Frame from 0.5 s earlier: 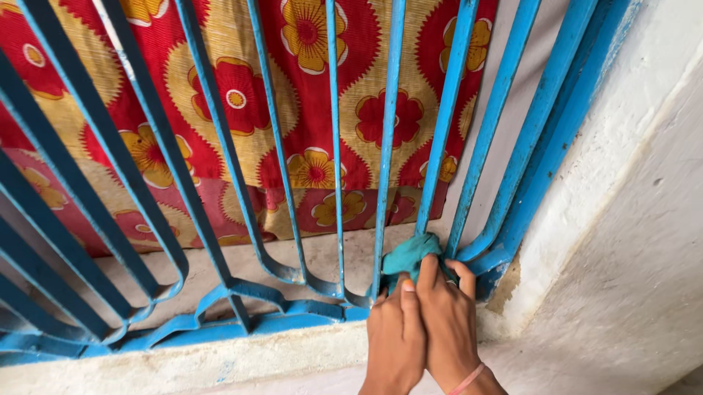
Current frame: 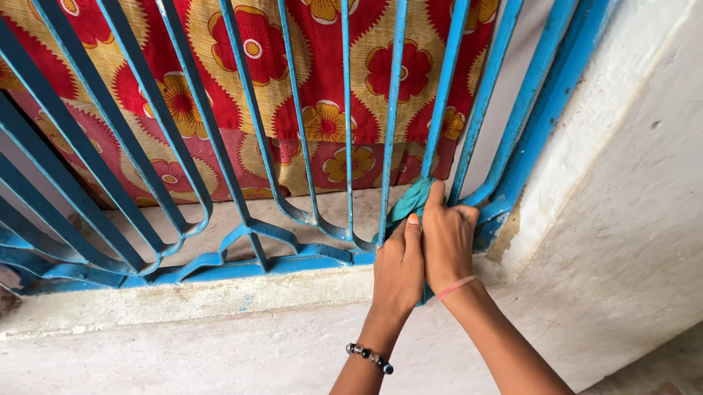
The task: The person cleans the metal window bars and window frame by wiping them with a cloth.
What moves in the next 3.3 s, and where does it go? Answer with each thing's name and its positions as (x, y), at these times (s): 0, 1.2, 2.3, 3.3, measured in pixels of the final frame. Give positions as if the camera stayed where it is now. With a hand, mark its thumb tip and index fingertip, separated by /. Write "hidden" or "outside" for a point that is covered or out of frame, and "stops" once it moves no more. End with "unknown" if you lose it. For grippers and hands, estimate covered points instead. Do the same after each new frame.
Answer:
teal cleaning cloth: (411, 205) (430, 202) (419, 233) (402, 147)
left hand: (410, 218)/(424, 235) (432, 212)/(437, 207) (436, 248)/(421, 272) outside
right hand: (424, 216)/(431, 201) (425, 232)/(439, 197) (425, 259)/(421, 237) outside

